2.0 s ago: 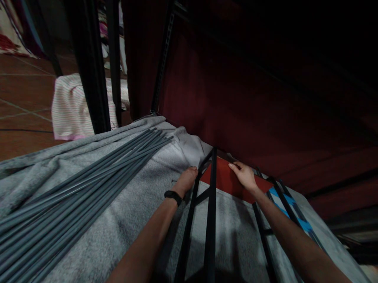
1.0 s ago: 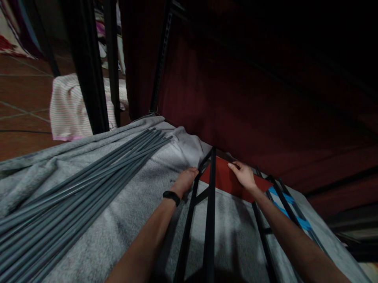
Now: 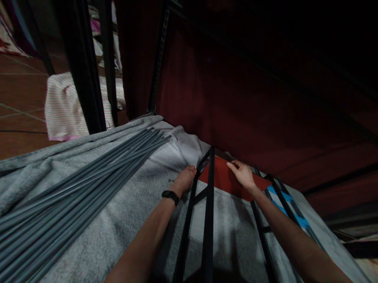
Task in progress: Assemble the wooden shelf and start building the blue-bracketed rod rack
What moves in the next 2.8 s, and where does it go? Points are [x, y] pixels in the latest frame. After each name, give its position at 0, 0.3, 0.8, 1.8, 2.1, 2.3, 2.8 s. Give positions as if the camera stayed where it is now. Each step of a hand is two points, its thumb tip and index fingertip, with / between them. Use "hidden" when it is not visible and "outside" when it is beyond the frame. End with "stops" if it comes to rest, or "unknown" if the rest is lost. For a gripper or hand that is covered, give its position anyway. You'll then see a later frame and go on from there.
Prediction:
left hand: [194, 176]/[196, 178] [193, 176]/[194, 177] [193, 176]/[195, 178] [194, 176]/[195, 180] [191, 175]/[196, 177] [189, 165]/[193, 160] [225, 166]/[229, 160]
right hand: [228, 164]/[229, 163] [228, 164]/[229, 163] [228, 164]/[229, 164] [228, 164]/[229, 164] [228, 164]/[228, 164] [232, 162]/[228, 161] [240, 156]/[232, 153]

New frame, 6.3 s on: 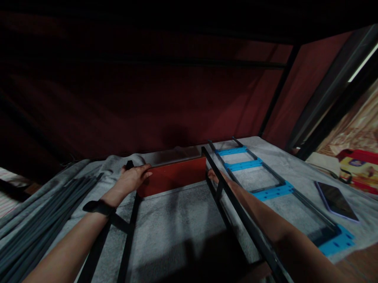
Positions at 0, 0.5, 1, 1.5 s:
right hand: [210, 176]/[210, 178] [211, 178]/[209, 178] [211, 177]/[210, 178] [222, 147]/[218, 146]

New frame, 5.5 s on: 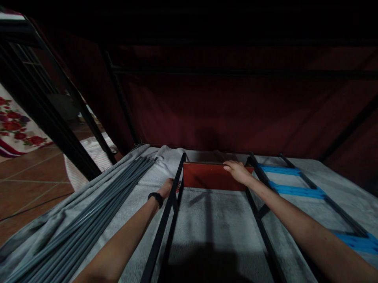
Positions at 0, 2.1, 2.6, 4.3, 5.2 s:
red-brown wooden shelf board: [216, 176] [216, 176] [216, 177] [212, 178] [208, 178]
right hand: [225, 167]/[221, 166] [225, 167]/[221, 165] [225, 169]/[221, 167] [184, 170]/[181, 164] [184, 167]/[182, 165]

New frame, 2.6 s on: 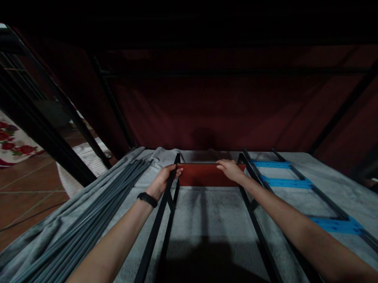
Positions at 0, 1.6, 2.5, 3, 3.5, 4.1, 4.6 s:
red-brown wooden shelf board: [210, 175] [205, 176] [201, 176] [202, 176] [205, 175] stops
left hand: [177, 167]/[178, 165] [148, 204]/[151, 199] [165, 170]/[167, 171] [167, 169]/[170, 171] [171, 168]/[175, 167] [169, 167]/[173, 168] [170, 165]/[171, 166]
right hand: [218, 166]/[215, 165] [178, 169]/[175, 164] stops

